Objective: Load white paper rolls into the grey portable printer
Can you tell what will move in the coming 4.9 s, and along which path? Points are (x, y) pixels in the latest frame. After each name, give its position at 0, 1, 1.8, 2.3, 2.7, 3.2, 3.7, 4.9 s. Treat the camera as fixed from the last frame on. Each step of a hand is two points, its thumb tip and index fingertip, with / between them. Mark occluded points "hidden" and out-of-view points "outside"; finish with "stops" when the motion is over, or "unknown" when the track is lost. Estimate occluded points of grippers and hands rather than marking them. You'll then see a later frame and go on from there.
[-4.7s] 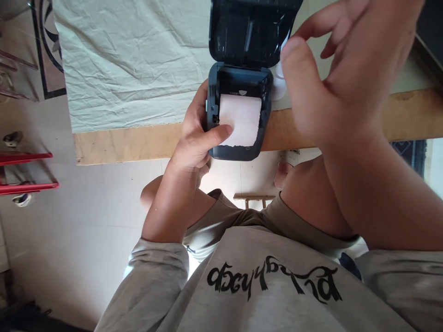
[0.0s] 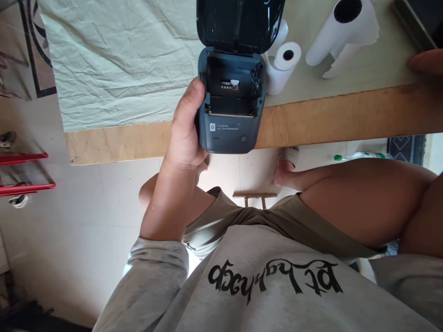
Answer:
white paper roll with narrow core: (282, 66) (281, 70) (276, 84) (277, 82) (276, 81) (286, 64) (234, 78) (230, 131)
left hand: (190, 62)/(237, 74) (187, 67)/(224, 73) unknown

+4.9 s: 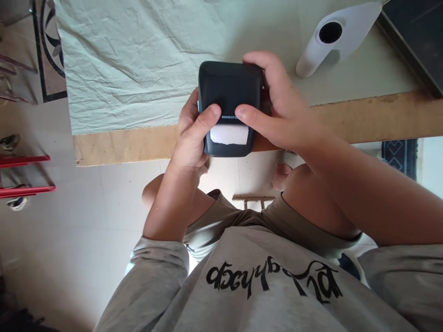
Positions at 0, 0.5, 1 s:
left hand: (217, 93)/(222, 90) (199, 97)/(217, 102) (209, 92)/(214, 103)
right hand: (237, 113)/(239, 65) (249, 100)/(242, 62) (248, 118)/(247, 59)

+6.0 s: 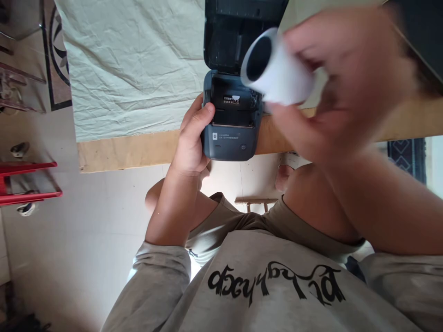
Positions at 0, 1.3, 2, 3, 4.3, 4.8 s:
white paper roll with wide black core: (278, 68) hidden (230, 140) (231, 110) (377, 25) (324, 51)
right hand: (267, 97)/(259, 69) (289, 85)/(284, 52) (247, 123)/(235, 96) (291, 56)/(272, 56) outside/(335, 7) (308, 80)/(324, 28)

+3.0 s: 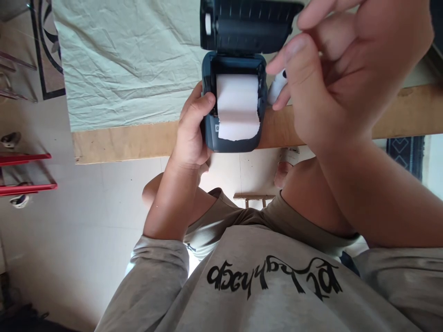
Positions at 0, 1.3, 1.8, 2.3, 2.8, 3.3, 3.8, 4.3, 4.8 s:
white paper roll with wide black core: (237, 98) (398, 7) (336, 39) (339, 20) stops
white paper roll with narrow core: (278, 86) (278, 86) (278, 86) (278, 86) (290, 82) (255, 70) (238, 94) (241, 106) (240, 134)
left hand: (199, 80)/(224, 87) (210, 79)/(236, 85) (209, 80)/(231, 88) (214, 85)/(230, 81) (211, 85)/(228, 85) (215, 84)/(228, 86) (210, 85)/(227, 84) (234, 122)/(226, 65) (227, 108)/(219, 67)
right hand: (309, 33)/(285, 37) outside (316, 71)/(337, 14) (282, 99)/(287, 49) (277, 105)/(273, 70) (255, 98)/(260, 60) (248, 98)/(243, 102) (300, 62)/outside (253, 103)/(251, 54)

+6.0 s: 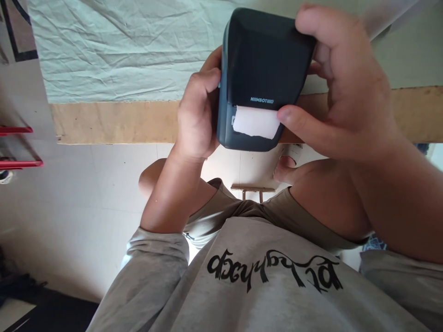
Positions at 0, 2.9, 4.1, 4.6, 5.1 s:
white paper roll with narrow core: (255, 122) (325, 53) stops
left hand: (222, 55)/(245, 79) (239, 48)/(258, 52) (234, 47)/(258, 56) unknown

